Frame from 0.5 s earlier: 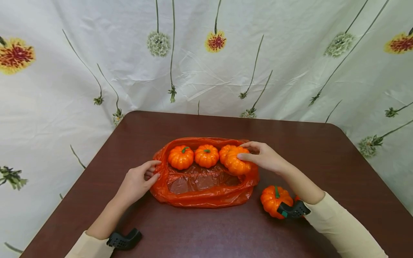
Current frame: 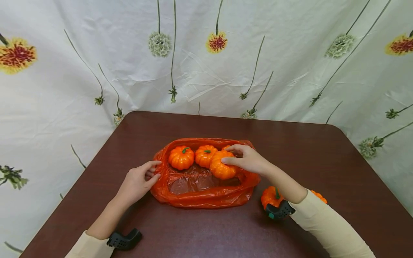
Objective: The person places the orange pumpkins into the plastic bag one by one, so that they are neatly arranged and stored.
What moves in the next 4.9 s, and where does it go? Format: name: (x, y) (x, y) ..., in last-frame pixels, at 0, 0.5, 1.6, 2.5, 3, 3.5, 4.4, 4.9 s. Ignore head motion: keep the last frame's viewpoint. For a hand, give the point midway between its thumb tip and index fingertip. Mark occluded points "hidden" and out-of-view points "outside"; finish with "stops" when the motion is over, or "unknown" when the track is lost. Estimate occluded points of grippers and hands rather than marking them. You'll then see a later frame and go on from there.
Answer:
small orange pumpkin: (223, 165) (209, 169) (185, 180) (180, 183) stops
right hand: (215, 154) (200, 158) (176, 169) (172, 174) (179, 174) (194, 173) (227, 173) (245, 175)

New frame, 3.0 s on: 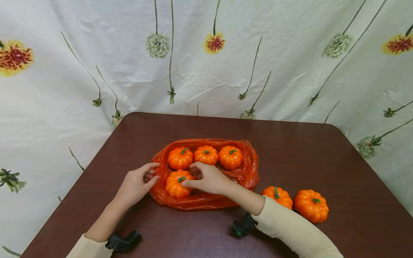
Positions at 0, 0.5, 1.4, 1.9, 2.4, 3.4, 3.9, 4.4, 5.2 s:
right hand: (178, 175) (193, 174) (226, 174) (244, 175) (263, 173) (301, 180) (299, 188) (296, 193) (297, 186)

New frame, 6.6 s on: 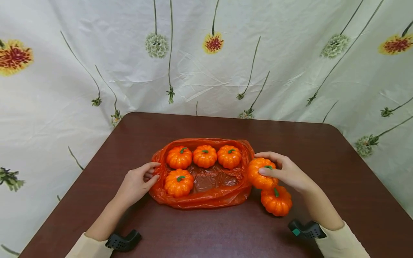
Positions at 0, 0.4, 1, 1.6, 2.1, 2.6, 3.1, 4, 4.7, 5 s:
small orange pumpkin: (263, 173) (245, 171) (222, 172) (209, 176) (207, 179) stops
right hand: (249, 163) (231, 159) (209, 159) (200, 162) (198, 166) (196, 168) (199, 164) (229, 160) (254, 169) (258, 174)

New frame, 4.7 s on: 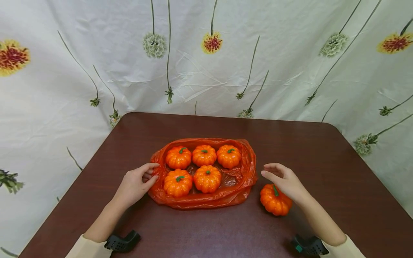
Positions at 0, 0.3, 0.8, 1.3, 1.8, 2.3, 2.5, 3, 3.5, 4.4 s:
small orange pumpkin with long stem: (276, 200) (276, 200) (275, 200) (275, 200) (273, 192) (258, 181) (250, 176) (236, 168) (232, 170) hidden
right hand: (254, 169) (257, 174) (261, 182) (261, 185) (259, 178) (244, 167) (237, 164) (224, 157) (220, 158) unknown

